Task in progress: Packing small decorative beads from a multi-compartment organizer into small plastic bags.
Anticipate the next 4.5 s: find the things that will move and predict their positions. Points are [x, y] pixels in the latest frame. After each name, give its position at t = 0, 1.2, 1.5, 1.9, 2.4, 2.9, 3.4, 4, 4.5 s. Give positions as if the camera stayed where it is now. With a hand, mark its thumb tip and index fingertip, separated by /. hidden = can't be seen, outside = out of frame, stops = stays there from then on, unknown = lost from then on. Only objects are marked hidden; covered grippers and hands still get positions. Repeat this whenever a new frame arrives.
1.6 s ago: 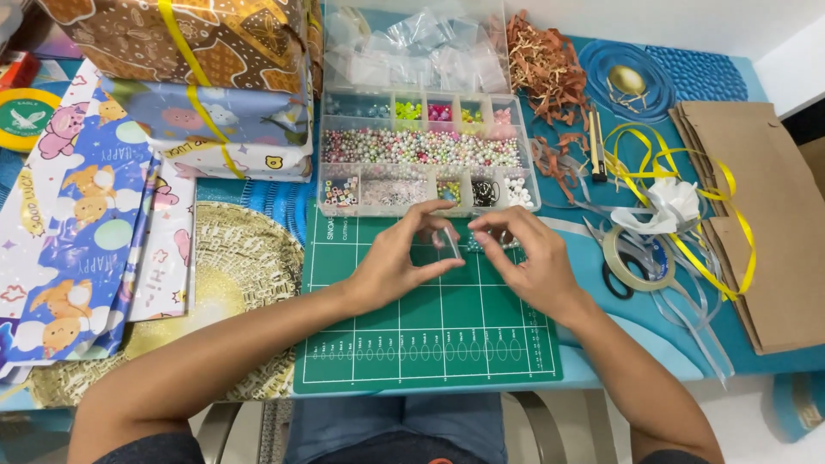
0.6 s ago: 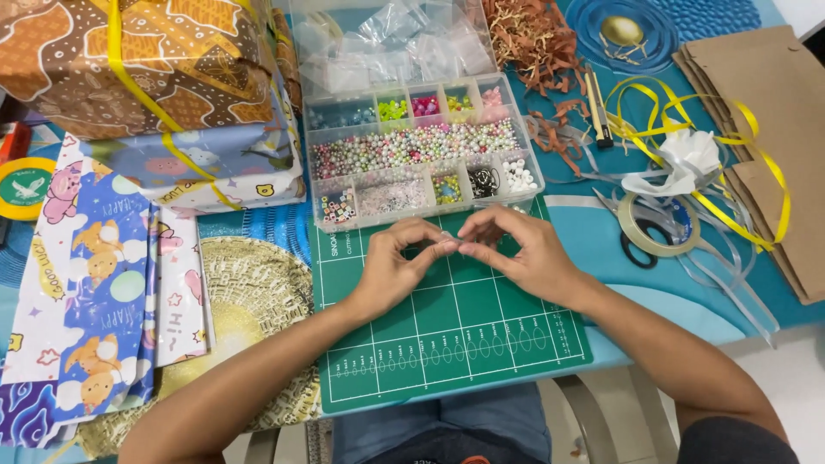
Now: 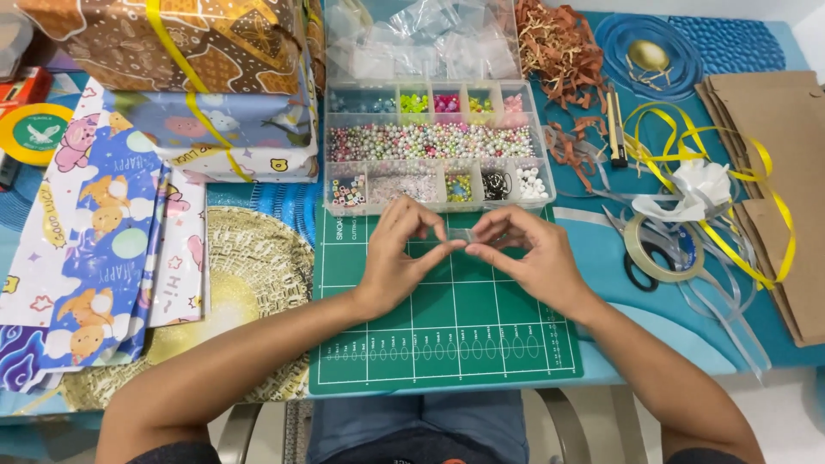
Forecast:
small clear plastic bag: [459, 237] [452, 230] [460, 231] [453, 230] [455, 247] [450, 244] [460, 262] [445, 279] [453, 283]
left hand: [463, 244]/[441, 236] [468, 252]/[455, 240] [464, 245]/[449, 221] [460, 241]/[446, 225] [458, 262]/[436, 243] [456, 248]/[432, 237] [456, 237]/[481, 236] [467, 278]/[479, 261] [466, 280]/[481, 257]
right hand: [471, 249]/[475, 228] [455, 259]/[464, 240] [464, 247]/[469, 228] [460, 249]/[465, 225] [466, 242]/[471, 234] [463, 244]/[464, 230] [467, 240]/[466, 234] [461, 266]/[462, 274] [463, 263]/[460, 273]

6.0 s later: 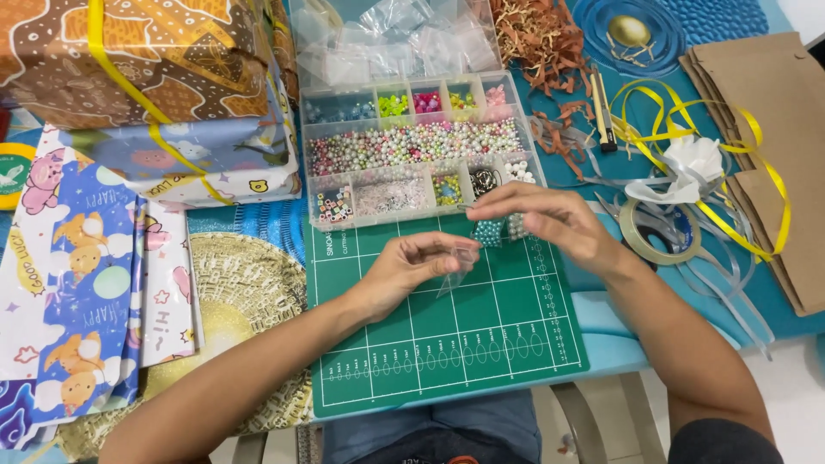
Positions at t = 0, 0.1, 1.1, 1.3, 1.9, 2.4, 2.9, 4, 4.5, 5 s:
small clear plastic bag: [455, 271] [456, 268] [472, 236] [479, 232] [501, 238] [508, 248] stops
small clear plastic bag: hidden hidden hidden hidden hidden hidden hidden [484, 239] [441, 272] [447, 277]
left hand: [462, 261]/[474, 240] [461, 261]/[474, 241] [470, 271]/[480, 242] [472, 269]/[483, 249] [490, 312]/[493, 306] [463, 88]/[471, 73] [433, 38]/[414, 47] [476, 249]/[484, 222] [447, 304]/[455, 246] [450, 313]/[451, 249]
right hand: [522, 215]/[476, 214] [519, 231]/[469, 231] [482, 236]/[488, 227] [492, 222]/[493, 199] [496, 216]/[497, 209] [503, 215]/[502, 204] [540, 164]/[533, 160] [480, 244]/[478, 216] [452, 277]/[440, 281] [450, 282]/[437, 283]

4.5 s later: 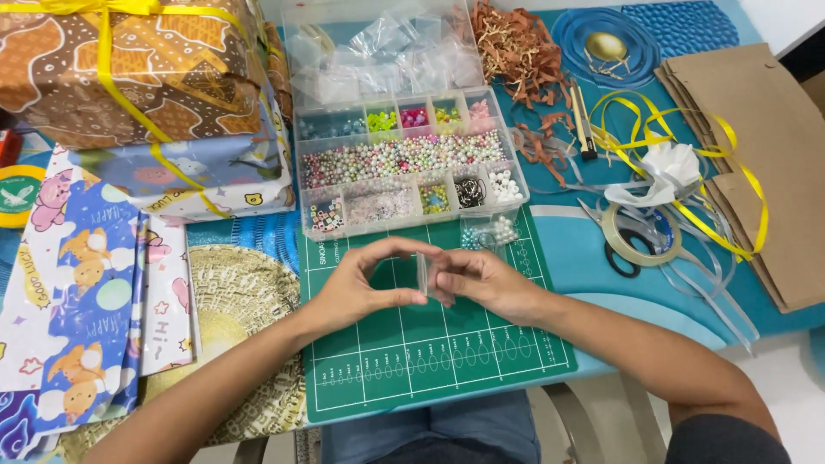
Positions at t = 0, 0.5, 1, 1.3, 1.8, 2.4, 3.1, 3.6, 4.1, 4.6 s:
small clear plastic bag: [424, 273] [430, 278] [407, 257] [408, 270] [408, 293] [424, 300] [432, 304] [427, 281] [427, 323] [412, 340]
left hand: [429, 302]/[436, 247] [432, 311]/[432, 249] [424, 281]/[409, 236] [433, 291]/[422, 252] [437, 307]/[431, 281] [428, 292]/[447, 274] [438, 314]/[451, 278] [435, 290]/[446, 272] [428, 317]/[455, 302] [417, 329]/[452, 321]
right hand: [436, 279]/[426, 283] [434, 283]/[422, 285] [451, 253]/[448, 231] [430, 286]/[426, 271] [417, 299]/[412, 293] [431, 291]/[427, 298] [430, 292]/[435, 297] [433, 287]/[434, 287] [440, 242]/[433, 227] [314, 248]/[311, 212]

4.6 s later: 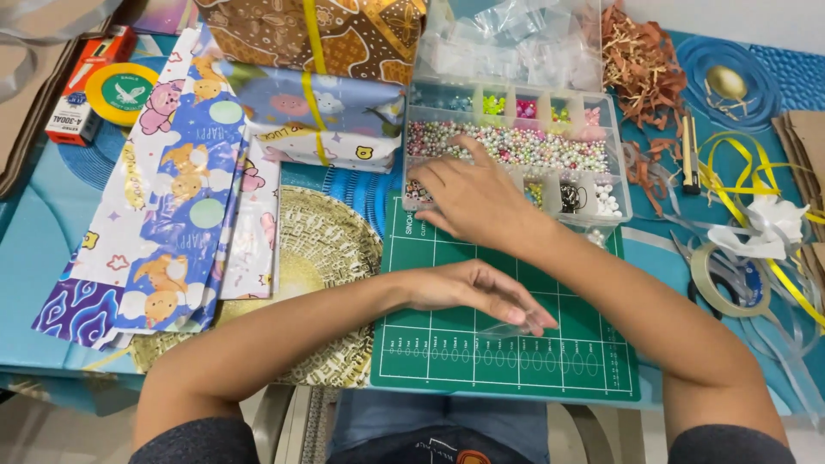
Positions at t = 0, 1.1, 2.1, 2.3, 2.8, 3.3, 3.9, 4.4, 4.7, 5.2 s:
small clear plastic bag: [508, 329] [506, 323] [509, 321] [508, 320] [510, 321] [511, 320] [519, 312] [509, 240] stops
handful of letter cube beads: hidden hidden hidden [427, 196] [419, 190] [424, 187] [499, 202] [518, 245] [529, 269] [538, 262]
left hand: [520, 319]/[551, 320] [522, 316]/[552, 315] [520, 312]/[552, 311] [520, 312]/[552, 311] [521, 311]/[552, 312] [521, 309]/[552, 311] [531, 315]/[554, 300] [520, 263]/[524, 217] [519, 262]/[526, 217] [524, 264]/[524, 231]
right hand: [409, 215]/[416, 179] [430, 217]/[413, 194] [445, 227]/[425, 203] [436, 225]/[425, 203] [411, 210]/[423, 204] [422, 207]/[418, 200] [498, 211]/[492, 207] [522, 278]/[513, 277] [538, 271]/[528, 268] [544, 264]/[550, 253]

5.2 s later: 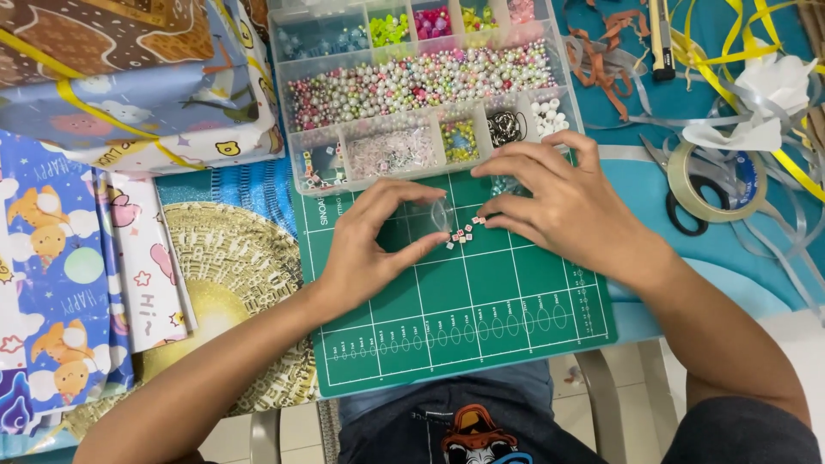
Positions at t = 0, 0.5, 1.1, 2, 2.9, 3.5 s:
right hand: [482, 224]/[485, 210] [467, 223]/[471, 211] [474, 213]/[478, 207] [468, 220]/[463, 208] [466, 219]/[464, 210] [466, 218]/[473, 208]

